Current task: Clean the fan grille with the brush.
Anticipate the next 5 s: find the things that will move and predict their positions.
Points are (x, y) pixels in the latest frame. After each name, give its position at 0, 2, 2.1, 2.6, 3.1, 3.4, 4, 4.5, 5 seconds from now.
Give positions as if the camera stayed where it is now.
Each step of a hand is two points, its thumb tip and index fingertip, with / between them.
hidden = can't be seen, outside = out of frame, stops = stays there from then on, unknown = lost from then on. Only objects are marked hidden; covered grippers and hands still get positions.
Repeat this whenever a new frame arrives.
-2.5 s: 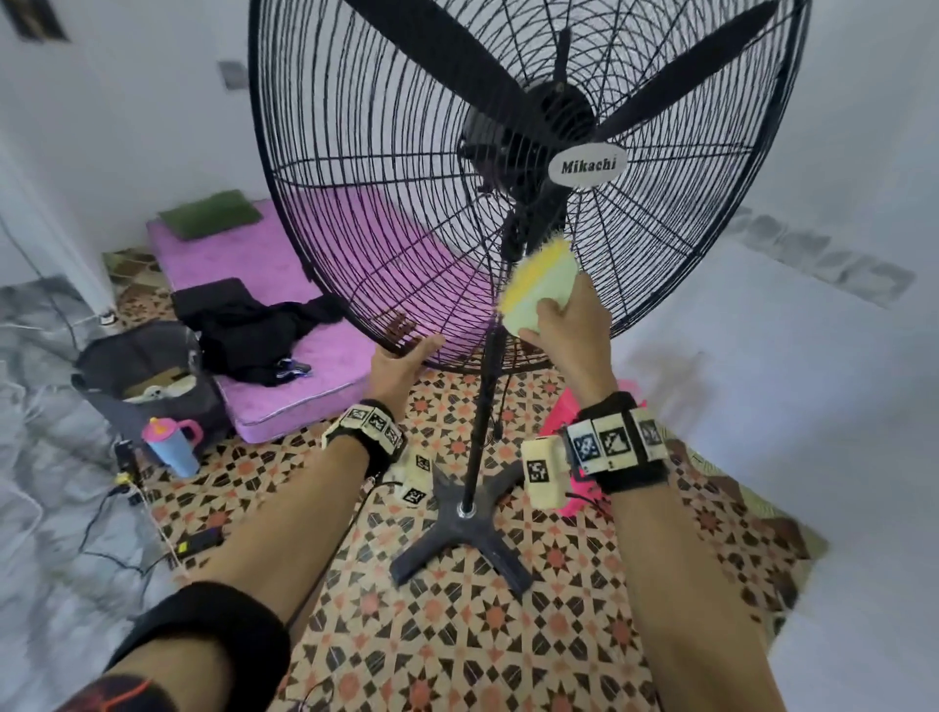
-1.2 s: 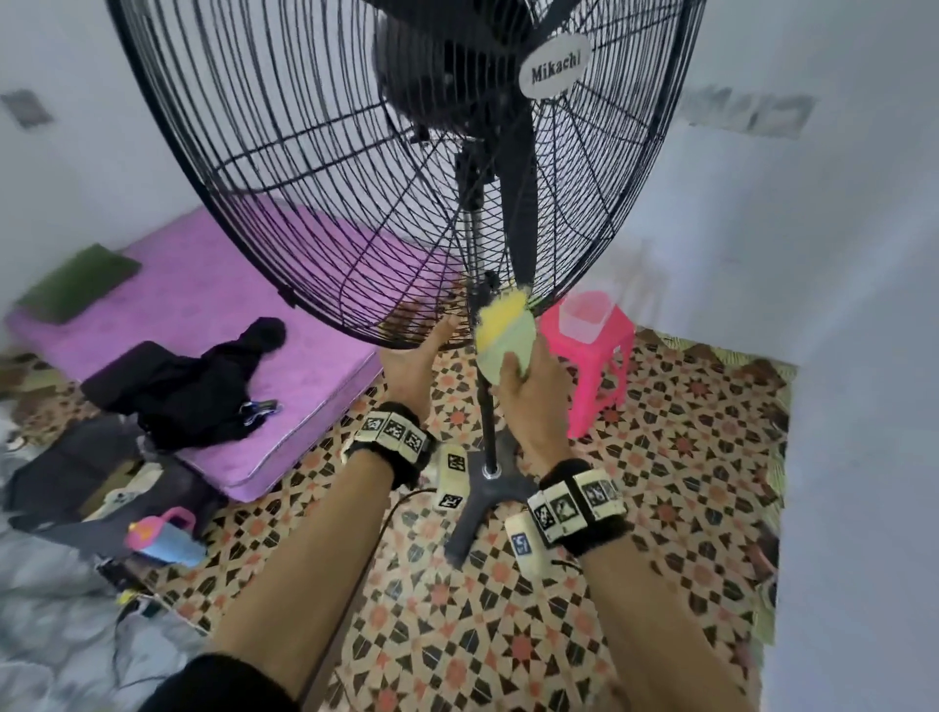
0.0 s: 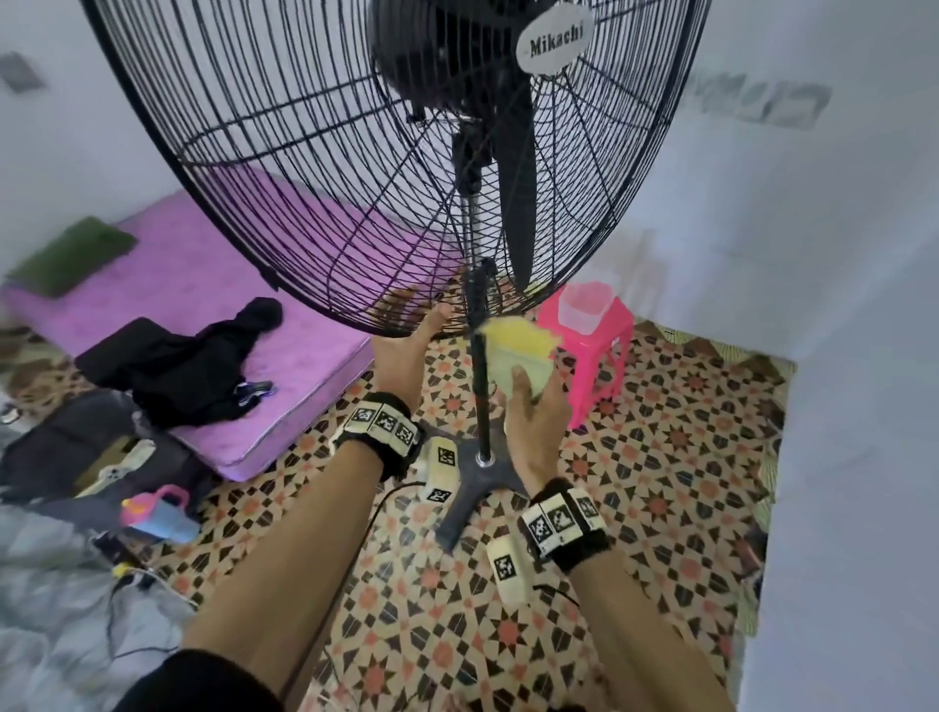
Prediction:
pale green brush with yellow bristles: (519, 354) (512, 319) (464, 341) (530, 324) (560, 291) (512, 300) (558, 287) (529, 274) (527, 245)
left hand: (451, 298)/(415, 300) (431, 307)/(413, 305) (422, 291)/(433, 317) (421, 295)/(410, 319) (417, 295)/(406, 311) (419, 298)/(418, 320) (426, 296)/(408, 311) (418, 303)/(412, 327) (416, 294)/(409, 313)
right hand: (517, 368)/(526, 364) (519, 349)/(517, 329) (488, 371)/(480, 356) (532, 352)/(534, 337) (558, 317)/(585, 276) (529, 319)/(556, 269) (557, 298)/(589, 267) (523, 312)/(536, 273) (541, 276)/(555, 244)

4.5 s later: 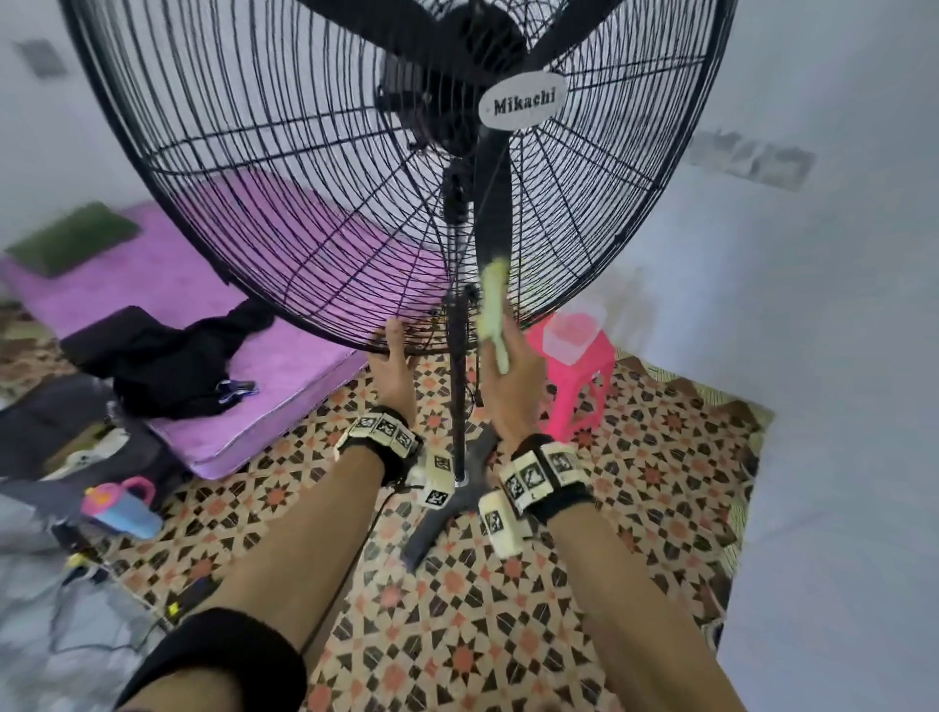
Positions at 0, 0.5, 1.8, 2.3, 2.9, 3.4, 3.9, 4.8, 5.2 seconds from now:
pale green brush with yellow bristles: (494, 305) (493, 278) (481, 239) (513, 223) (527, 195) (527, 177) (527, 157) (536, 311) (542, 322)
left hand: (391, 321)/(388, 343) (387, 314)/(384, 330) (385, 315)/(387, 326) (388, 316)/(393, 331) (445, 315)/(402, 335) unknown
right hand: (486, 341)/(502, 305) (503, 309)/(520, 280) (496, 269)/(513, 236) (512, 248)/(532, 215) (528, 218)/(547, 192) unknown

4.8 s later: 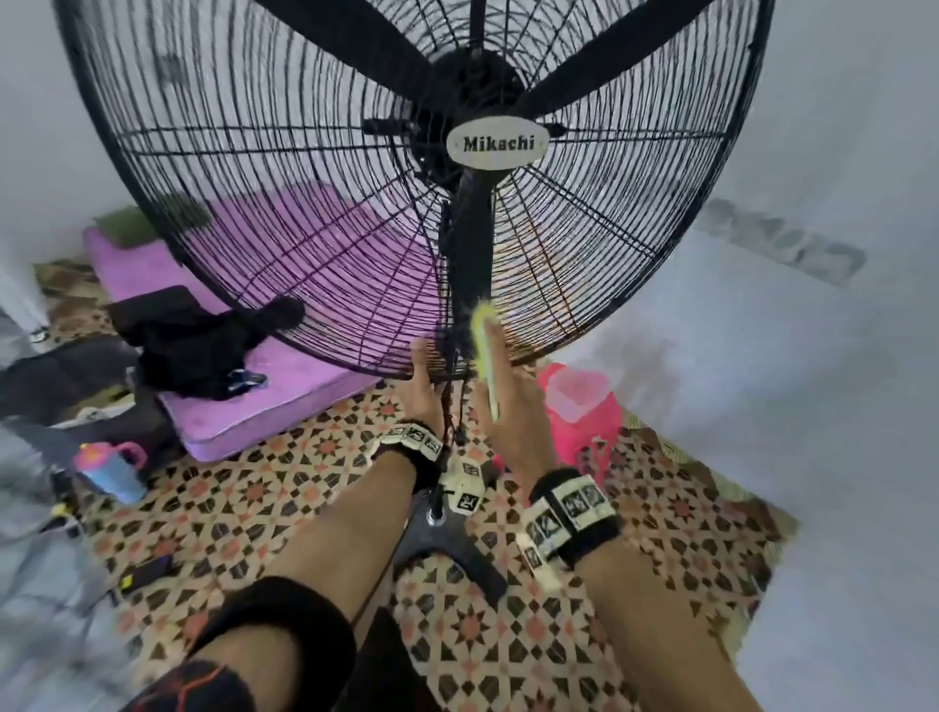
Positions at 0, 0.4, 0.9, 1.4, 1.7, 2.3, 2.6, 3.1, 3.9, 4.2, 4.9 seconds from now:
pale green brush with yellow bristles: (484, 352) (491, 365) (497, 305) (496, 284) (492, 362) (486, 361) (500, 318) (496, 376) (477, 404) (503, 400) (486, 400)
left hand: (419, 336)/(417, 356) (421, 334)/(404, 352) (418, 333)/(400, 341) (416, 338)/(422, 348) (413, 336)/(406, 351) (418, 337)/(409, 343) (419, 338)/(408, 345) (415, 336)/(404, 352) (425, 342)/(417, 359) (420, 337)/(409, 346) (421, 338)/(411, 347)
right hand: (481, 377)/(502, 315) (484, 386)/(506, 324) (496, 324)/(524, 265) (492, 319)/(520, 259) (490, 384)/(507, 333) (480, 389)/(489, 339) (491, 356)/(491, 312) (456, 436)/(490, 391) (476, 430)/(480, 447) (492, 424)/(489, 441) (481, 416)/(481, 433)

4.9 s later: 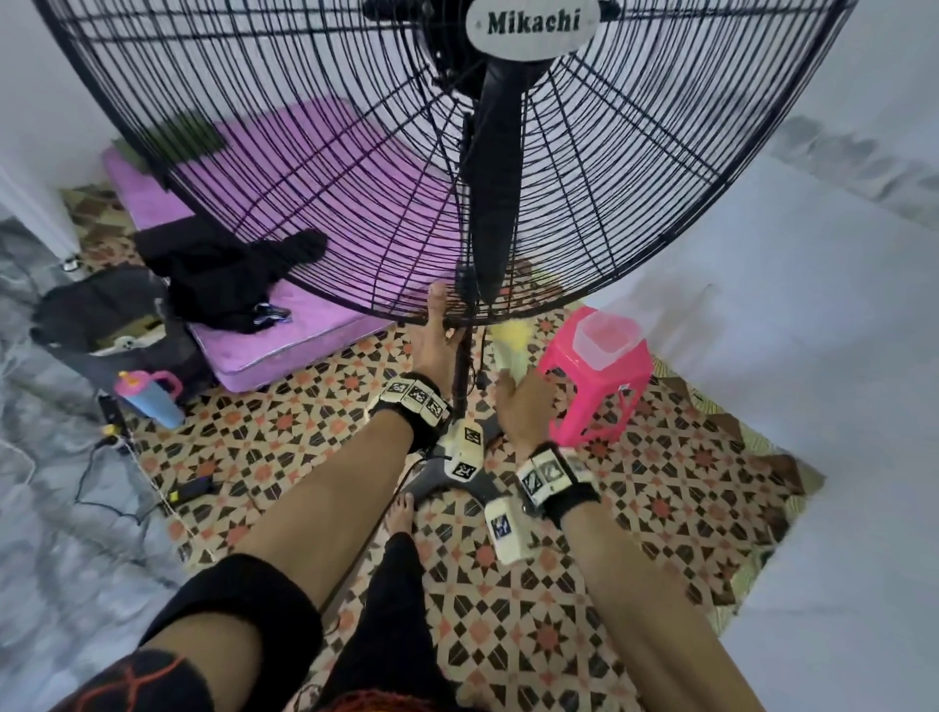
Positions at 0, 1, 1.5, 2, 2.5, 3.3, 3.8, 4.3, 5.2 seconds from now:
pale green brush with yellow bristles: (511, 349) (565, 331) (607, 319) (622, 295) (576, 304) (605, 288) (531, 298) (603, 257) (555, 262)
right hand: (505, 367)/(503, 384) (552, 347)/(550, 369) (585, 342)/(570, 356) (598, 331)/(626, 312) (558, 345)/(568, 321) (593, 314)/(612, 295) (542, 334)/(559, 299) (597, 302)/(618, 272) (547, 298)/(566, 264)

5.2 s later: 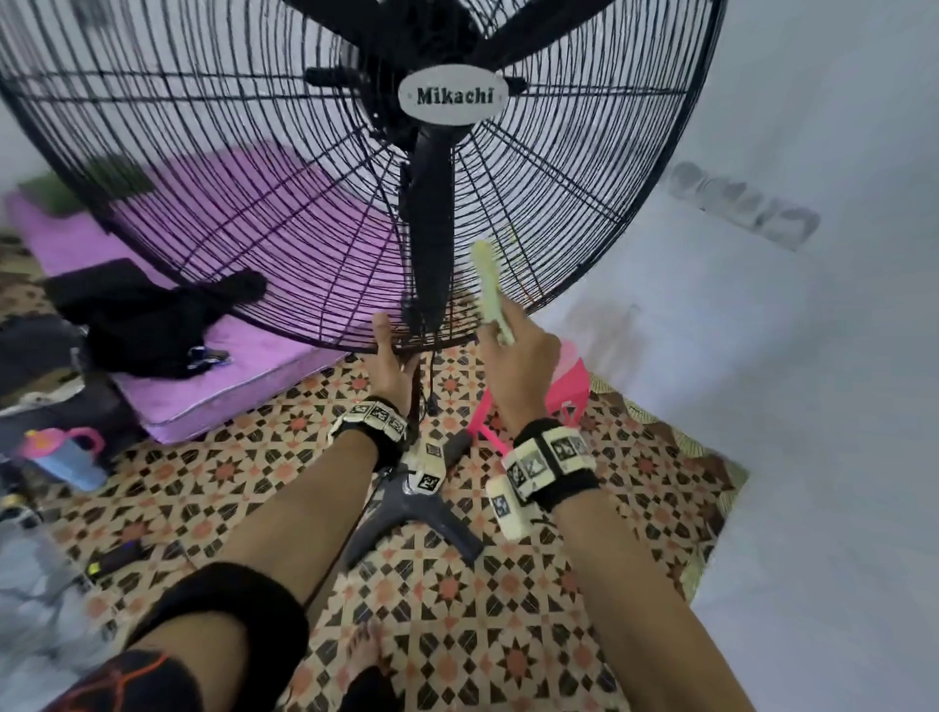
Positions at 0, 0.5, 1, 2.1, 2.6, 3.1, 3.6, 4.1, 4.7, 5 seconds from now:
pale green brush with yellow bristles: (489, 288) (478, 282) (470, 281) (458, 241) (495, 199) (482, 181) (476, 150) (490, 129) (461, 138) (478, 116)
left hand: (397, 315)/(378, 312) (437, 345)/(383, 319) (417, 305)/(423, 316) (407, 302)/(416, 324) (406, 303)/(420, 327) (410, 301)/(430, 320) (406, 306)/(416, 331) stops
right hand: (485, 319)/(499, 288) (482, 308)/(498, 283) (479, 324)/(489, 280) (483, 274)/(488, 233) (497, 242)/(508, 202) (494, 213)/(502, 175) (480, 202)/(488, 163) (502, 171)/(514, 131) (484, 178)/(485, 136) (489, 167)/(497, 119)

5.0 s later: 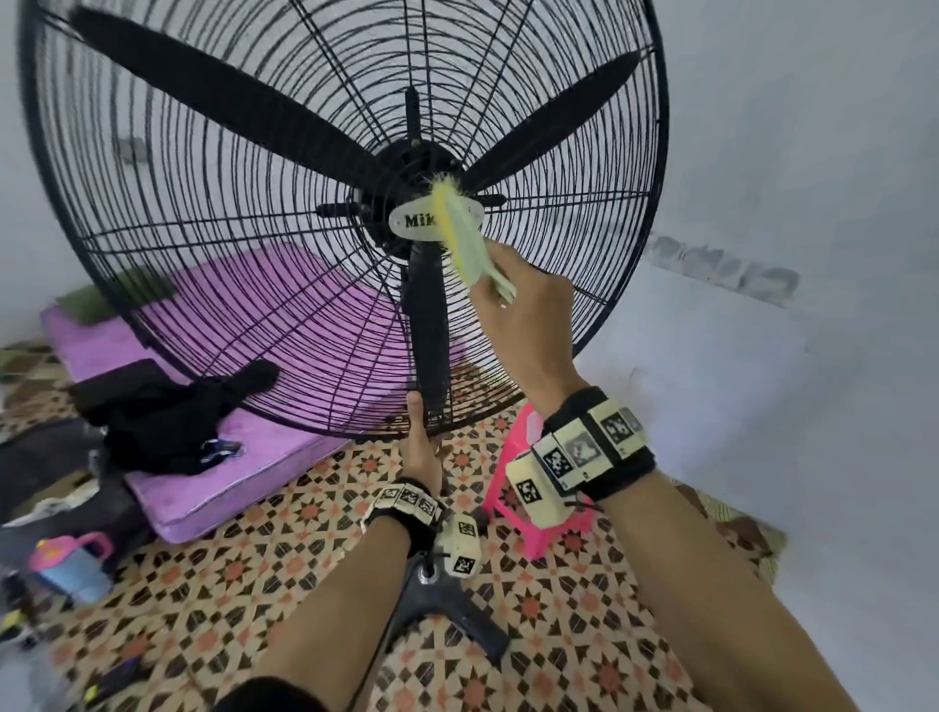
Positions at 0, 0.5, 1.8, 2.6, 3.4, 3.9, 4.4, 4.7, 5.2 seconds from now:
pale green brush with yellow bristles: (464, 238) (491, 298) (532, 354) (559, 385) (589, 405) (554, 408) (559, 397) (611, 353) (491, 284)
left hand: (410, 398)/(419, 416) (410, 392)/(435, 415) (496, 386)/(474, 394) (483, 380)/(488, 386) (483, 386)/(489, 393) stops
right hand: (477, 277)/(480, 239) (495, 329)/(501, 291) (552, 390)/(538, 360) (576, 419)/(568, 390) (600, 421)/(614, 397) (582, 425)/(579, 429) (586, 418)/(587, 419) (633, 362)/(639, 353) (501, 325)/(496, 294)

